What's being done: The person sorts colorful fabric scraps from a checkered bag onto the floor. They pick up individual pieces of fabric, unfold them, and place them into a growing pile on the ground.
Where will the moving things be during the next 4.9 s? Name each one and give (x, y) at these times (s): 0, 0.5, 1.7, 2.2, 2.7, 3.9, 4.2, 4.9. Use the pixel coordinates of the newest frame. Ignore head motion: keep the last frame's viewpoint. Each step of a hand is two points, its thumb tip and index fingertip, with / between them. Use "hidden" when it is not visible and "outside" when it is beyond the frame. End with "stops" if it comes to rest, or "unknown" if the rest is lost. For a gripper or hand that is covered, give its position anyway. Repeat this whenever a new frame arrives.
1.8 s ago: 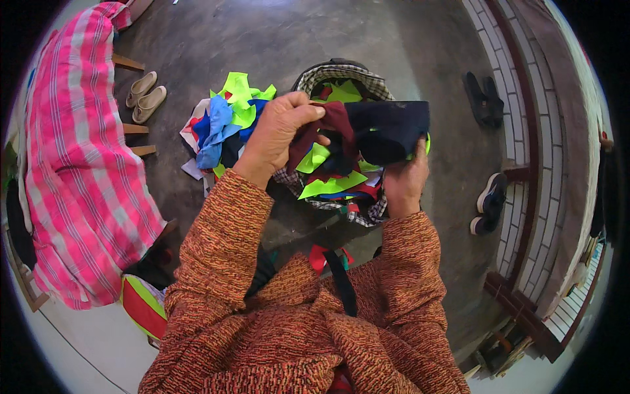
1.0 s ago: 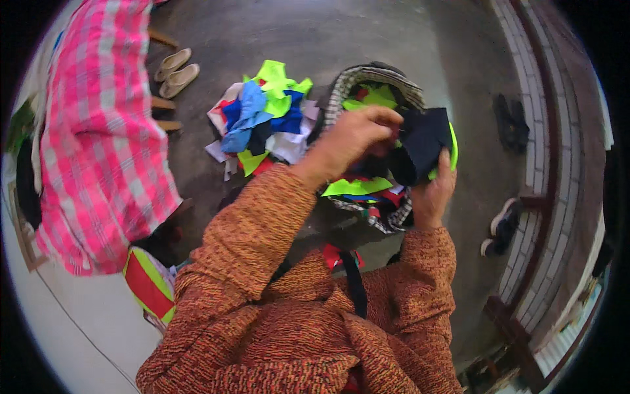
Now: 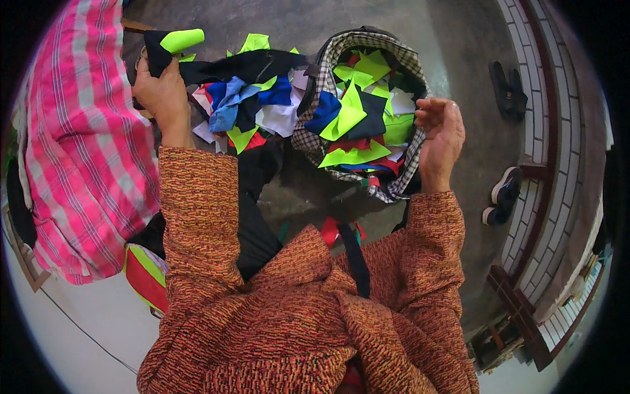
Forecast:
black, maroon and neon green fabric scraps: (212, 67) (255, 89) stops
navy, blue and neon green fabric scraps: (349, 112) (349, 112) (419, 137) (433, 137) (415, 110) (386, 100) (293, 49) (242, 92)
left hand: (175, 51)/(160, 47) (192, 55)/(177, 46) (335, 53)/(335, 46) (413, 151)/(414, 97) (382, 91)/(385, 85) (389, 103)/(382, 88) (284, 54)/(272, 45) (223, 42)/(210, 30)
right hand: (454, 104)/(432, 101) (388, 108)/(387, 105) (450, 138)/(445, 119) (456, 134)/(434, 116) (450, 117)/(428, 100) (381, 124)/(399, 89) (430, 100)/(432, 83) (365, 129)/(380, 117)

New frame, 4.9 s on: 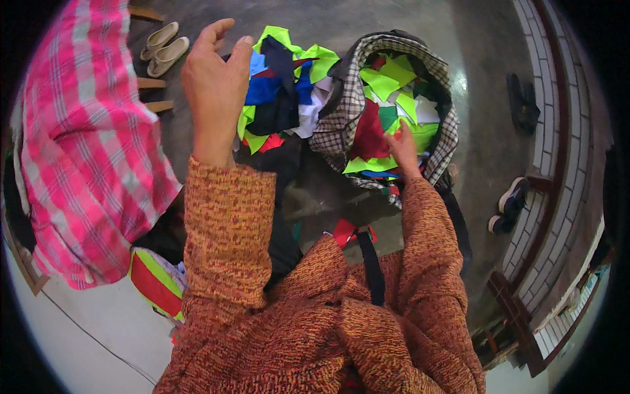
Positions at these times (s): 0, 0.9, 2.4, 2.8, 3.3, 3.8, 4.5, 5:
large neon green fabric piece: hidden hidden (429, 129) (416, 112) (393, 86) (405, 98) (428, 114) (427, 132)
red, orange, white and navy fabric scraps: (369, 133) (403, 133) (484, 183) (474, 167) (464, 132) (470, 117) (463, 109) (457, 102)
left hand: (246, 39)/(229, 24) (299, 38)/(288, 26) (422, 128)/(428, 92) (426, 102)/(426, 97) (375, 40)/(387, 47) (417, 80)/(418, 84) (408, 90)/(403, 59) (443, 133)/(431, 122)
right hand: (382, 134)/(396, 121) (408, 128)/(429, 125) (445, 150)/(451, 143) (439, 139)/(460, 122) (452, 128)/(457, 125) (456, 124)/(453, 114) (449, 138)/(457, 110) (438, 139)/(463, 105)

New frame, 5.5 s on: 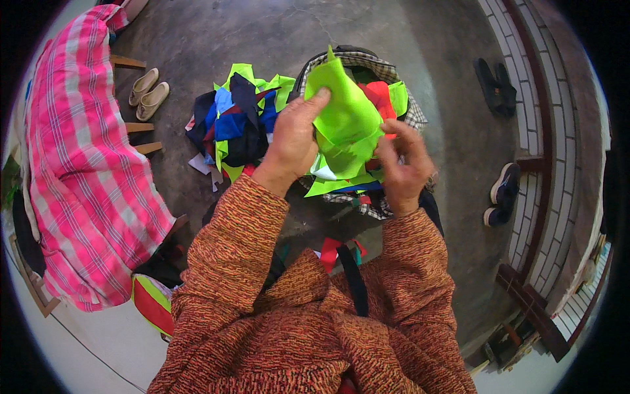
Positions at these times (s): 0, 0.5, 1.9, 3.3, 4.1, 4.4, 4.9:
large neon green fabric piece: (345, 113) (356, 145) (359, 123) (337, 116) (368, 166) (359, 145) (314, 129)
left hand: (323, 89)/(341, 88) (321, 98)/(356, 104) (308, 77)/(318, 72) (272, 120)/(292, 71) (317, 138)/(320, 107) (300, 118)/(310, 90) (255, 100)/(269, 64)
right hand: (379, 144)/(389, 123) (370, 160)/(360, 114) (423, 125)/(404, 110) (420, 148)/(426, 98) (430, 175)/(413, 137) (432, 154)/(437, 110) (402, 140)/(411, 105)

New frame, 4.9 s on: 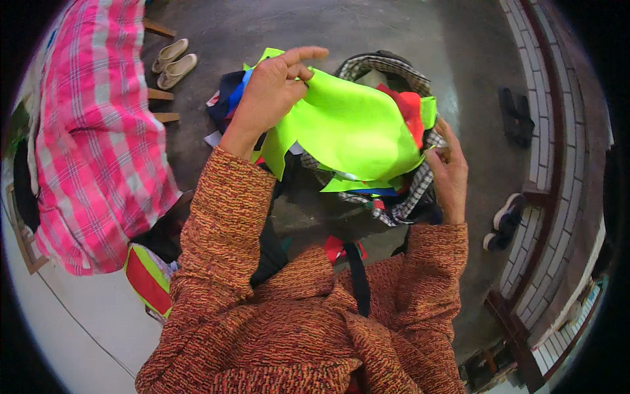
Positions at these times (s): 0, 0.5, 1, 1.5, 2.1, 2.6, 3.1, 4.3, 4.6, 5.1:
large neon green fabric piece: (343, 126) (227, 89) (268, 105) stops
red, orange, white and navy fabric scraps: (407, 110) (407, 110) (407, 110) (407, 110) (407, 110) (407, 110) (376, 112) (471, 166) (470, 143) (471, 152)
left hand: (298, 87)/(318, 54) (196, 70)/(188, 53) (449, 247)/(465, 250) (514, 363)/(529, 337) (420, 378)/(464, 354) (415, 263)/(429, 252) (378, 192)/(381, 184) (408, 157)/(410, 99) (395, 129)/(400, 92) (397, 122)/(403, 98)
right hand: (428, 153)/(441, 121) (414, 156)/(420, 128) (426, 162)/(427, 142) (425, 163)/(430, 140) (418, 161)/(425, 141) (408, 152)/(422, 129) (384, 129)/(406, 112) (454, 152)/(433, 128) (436, 147)/(464, 120) (428, 158)/(451, 138)

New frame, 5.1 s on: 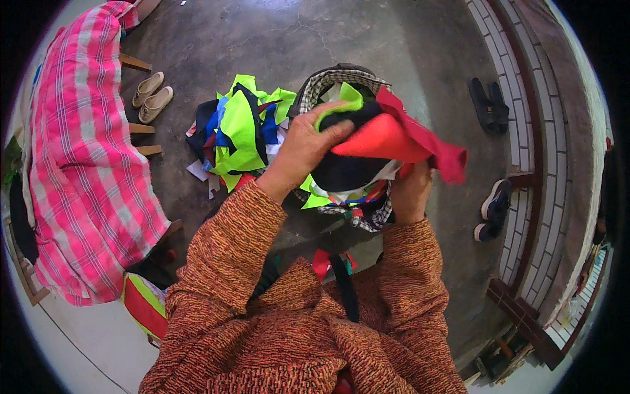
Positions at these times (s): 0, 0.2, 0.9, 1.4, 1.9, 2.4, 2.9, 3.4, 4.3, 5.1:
red, orange, white and navy fabric scraps: (382, 141) (384, 136) (372, 130) (382, 129) (392, 136) (386, 142) (395, 136) (372, 133) (208, 103) (223, 142)
left hand: (350, 130)/(355, 106) (327, 101)/(335, 96) (303, 92)/(328, 90) (349, 125)/(345, 102) (377, 176)/(365, 121) (347, 126)/(353, 122) (275, 82)/(302, 78) (339, 119)/(348, 110) (203, 107)/(193, 89) (206, 100)/(198, 90)
right hand: (392, 159)/(412, 136) (415, 156)/(431, 137) (426, 139)/(418, 131) (432, 143)/(394, 121) (381, 143)/(385, 127) (402, 145)/(401, 127) (427, 140)/(415, 123) (388, 154)/(395, 125) (407, 134)/(408, 125) (345, 160)/(351, 148)

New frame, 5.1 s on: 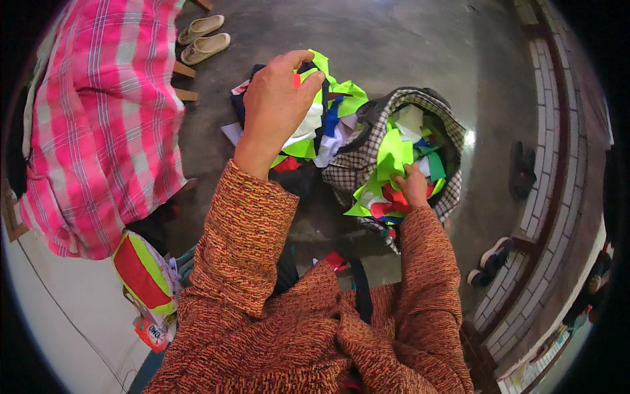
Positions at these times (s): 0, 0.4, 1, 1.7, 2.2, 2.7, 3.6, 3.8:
folded neon green fabric scraps: (395, 156) (451, 186) (466, 199) (461, 186) (491, 193) (468, 178) (321, 86) (318, 115)
left hand: (318, 75)/(307, 57) (408, 150)/(408, 121) (447, 194)/(453, 167) (452, 169)/(449, 159) (437, 118)/(437, 108) (456, 157)/(454, 147) (313, 90)/(302, 74) (309, 85)/(297, 67)
right hand: (395, 178)/(404, 169) (458, 199)/(449, 187) (455, 201)/(441, 183) (487, 202)/(478, 187) (494, 207)/(489, 190) (494, 208)/(483, 182) (473, 185)/(467, 178) (438, 165)/(443, 159)

